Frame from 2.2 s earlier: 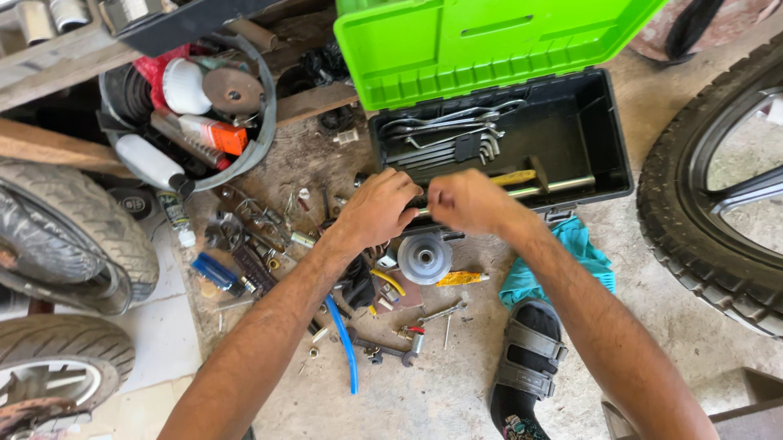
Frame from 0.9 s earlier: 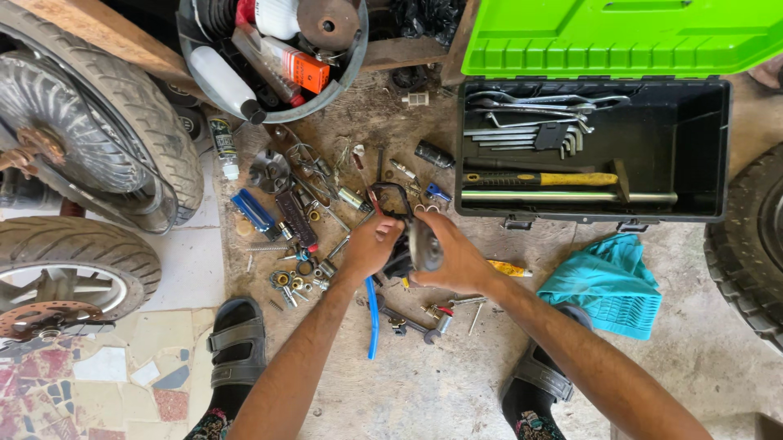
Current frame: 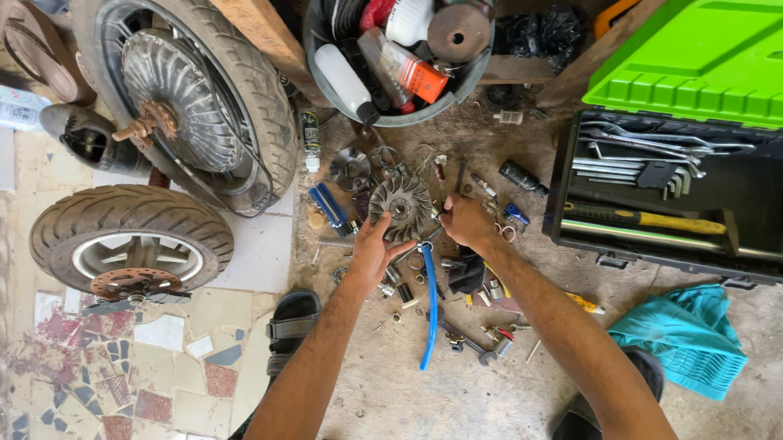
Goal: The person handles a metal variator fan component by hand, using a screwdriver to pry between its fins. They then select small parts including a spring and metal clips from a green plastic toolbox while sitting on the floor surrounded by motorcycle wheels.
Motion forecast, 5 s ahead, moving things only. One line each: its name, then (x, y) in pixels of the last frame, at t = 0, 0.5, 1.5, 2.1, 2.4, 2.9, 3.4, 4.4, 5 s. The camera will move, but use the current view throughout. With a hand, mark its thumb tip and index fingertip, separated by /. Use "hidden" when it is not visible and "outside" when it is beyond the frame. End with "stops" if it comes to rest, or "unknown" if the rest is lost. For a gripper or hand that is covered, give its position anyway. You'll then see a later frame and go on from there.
finned metal variator fan: (400, 209) (399, 206) (276, 309) outside outside outside outside outside outside
red and clear toothbrush: (442, 177) (445, 194) outside hidden hidden hidden hidden hidden hidden
left hand: (386, 213)/(396, 206) (385, 211)/(392, 205) (221, 297)/(263, 277) outside/(26, 371) outside outside outside outside outside
right hand: (442, 218)/(448, 209) (447, 219)/(461, 196) (371, 381)/(340, 333) outside outside outside outside outside outside

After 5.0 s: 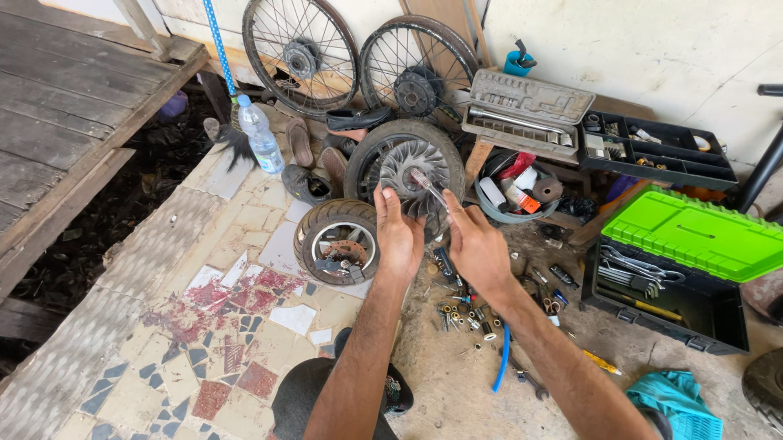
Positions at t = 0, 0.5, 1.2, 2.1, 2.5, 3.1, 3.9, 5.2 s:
finned metal variator fan: (414, 178) (408, 183) (403, 180) (380, 175) (390, 172) (402, 180) (412, 187) (412, 191)
red and clear toothbrush: (440, 199) (444, 211) (439, 215) (442, 229) (455, 208) (446, 205) (454, 204) (458, 197)
left hand: (386, 191)/(391, 175) (388, 189)/(385, 175) (385, 196)/(376, 178) (363, 191)/(353, 173) (370, 187)/(366, 168) (381, 191)/(377, 173) (397, 194)/(389, 177) (394, 189)/(395, 175)
right hand: (450, 221)/(447, 191) (454, 231)/(448, 203) (447, 237)/(447, 210) (450, 246)/(449, 221) (461, 227)/(461, 204) (453, 222)/(451, 200) (461, 222)/(458, 201) (467, 214)/(464, 191)

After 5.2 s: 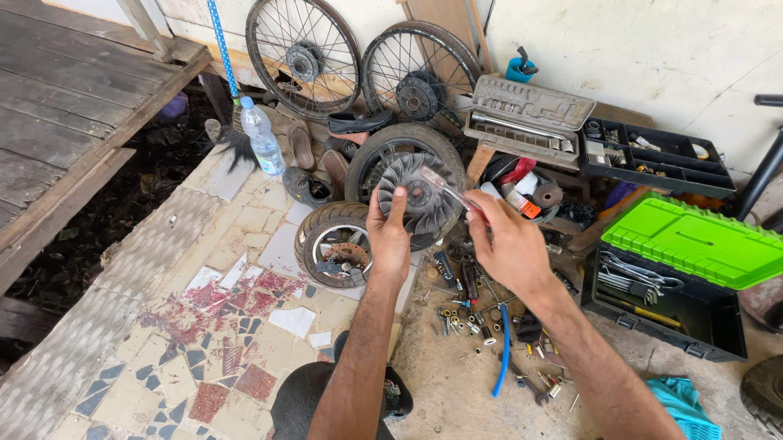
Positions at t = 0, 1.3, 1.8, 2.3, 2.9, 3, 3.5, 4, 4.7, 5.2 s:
finned metal variator fan: (416, 193) (430, 209) (429, 211) (437, 221) (442, 225) (441, 223) (440, 227) (448, 238) stops
red and clear toothbrush: (462, 199) (498, 180) (521, 172) (518, 167) (512, 176) (519, 169) (516, 177) (513, 188) (515, 199) (512, 200)
left hand: (399, 190)/(399, 177) (427, 200)/(420, 184) (426, 201)/(420, 186) (435, 210)/(431, 196) (442, 213)/(439, 200) (439, 213)/(436, 196) (437, 213)/(437, 201) (447, 224)/(447, 213) (449, 227)/(451, 217) (446, 222)/(445, 213)
right hand: (471, 216)/(469, 193) (517, 188)/(493, 176) (540, 179)/(517, 173) (529, 180)/(506, 170) (527, 195)/(500, 185) (530, 181)/(507, 173) (525, 192)/(503, 179) (529, 200)/(500, 192) (533, 212)/(501, 200) (535, 212)/(504, 199)

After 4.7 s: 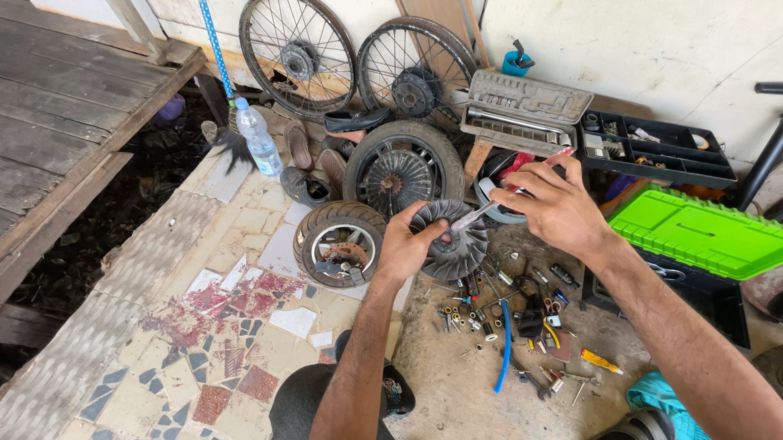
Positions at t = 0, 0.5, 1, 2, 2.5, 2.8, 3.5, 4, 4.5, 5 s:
finned metal variator fan: (448, 238) (444, 233) (450, 231) (451, 245) (456, 240) (459, 235) (505, 237) (579, 238) (591, 222) (586, 209)
red and clear toothbrush: (510, 193) (508, 194) (537, 187) (521, 198) (537, 202) (589, 195) (552, 249) (595, 235) (607, 228) (604, 227)
left hand: (445, 223)/(447, 213) (441, 218)/(441, 209) (448, 215)/(449, 206) (450, 232)/(453, 217) (459, 230)/(458, 210) (458, 226)/(457, 208) (476, 224)/(482, 221) (549, 217)/(554, 208) (570, 212)/(569, 203) (561, 200)/(560, 191)
right hand: (529, 205)/(497, 195) (531, 205)/(499, 193) (560, 197)/(536, 184) (538, 215)/(507, 201) (555, 222)/(521, 202) (604, 211)/(586, 192) (556, 277)/(555, 246) (598, 261)/(595, 234) (609, 248)/(610, 222) (602, 248)/(602, 222)

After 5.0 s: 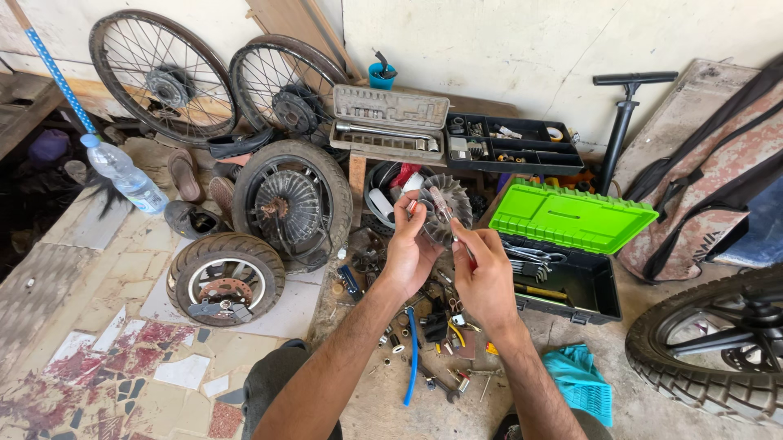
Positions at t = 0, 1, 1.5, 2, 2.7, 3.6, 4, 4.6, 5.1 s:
finned metal variator fan: (443, 210) (446, 216) (445, 218) (449, 218) (450, 219) (429, 206) (438, 221) (438, 224) (420, 211)
left hand: (418, 205)/(420, 195) (432, 215)/(434, 196) (423, 210)/(431, 194) (426, 209)/(432, 193) (418, 205)/(429, 191) (392, 193)/(411, 182) (395, 197)/(425, 189) (389, 197)/(428, 193) (370, 194)/(407, 181)

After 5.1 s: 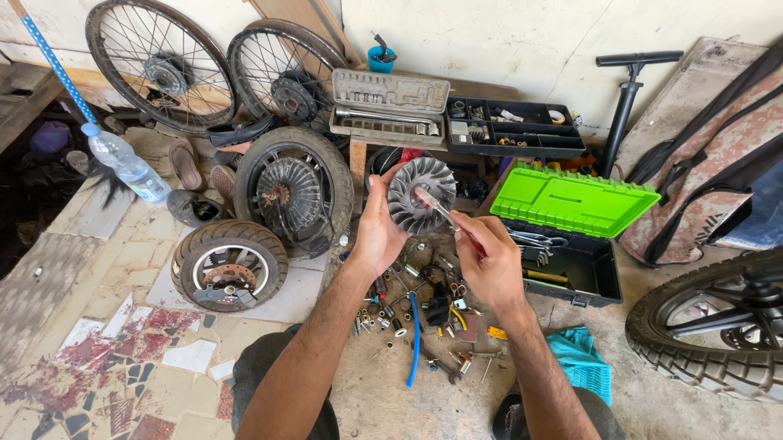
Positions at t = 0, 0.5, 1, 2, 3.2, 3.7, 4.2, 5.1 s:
finned metal variator fan: (421, 196) (432, 203) (428, 200) (434, 211) (438, 217) (431, 210) stops
red and clear toothbrush: (450, 218) (442, 220) (444, 221) (440, 223) stops
left hand: (370, 178)/(407, 165) (380, 184)/(416, 172) (375, 181)/(412, 166) (385, 187)/(425, 178) (389, 195)/(427, 184) (378, 191)/(415, 178) (381, 188)/(420, 178) (366, 190)/(410, 179)
right hand: (458, 234)/(452, 213) (449, 234)/(446, 214) (450, 235)/(448, 216) (453, 237)/(447, 217) (454, 241)/(449, 222) (452, 240)/(447, 222) (448, 241)/(441, 224) (453, 239)/(448, 224)

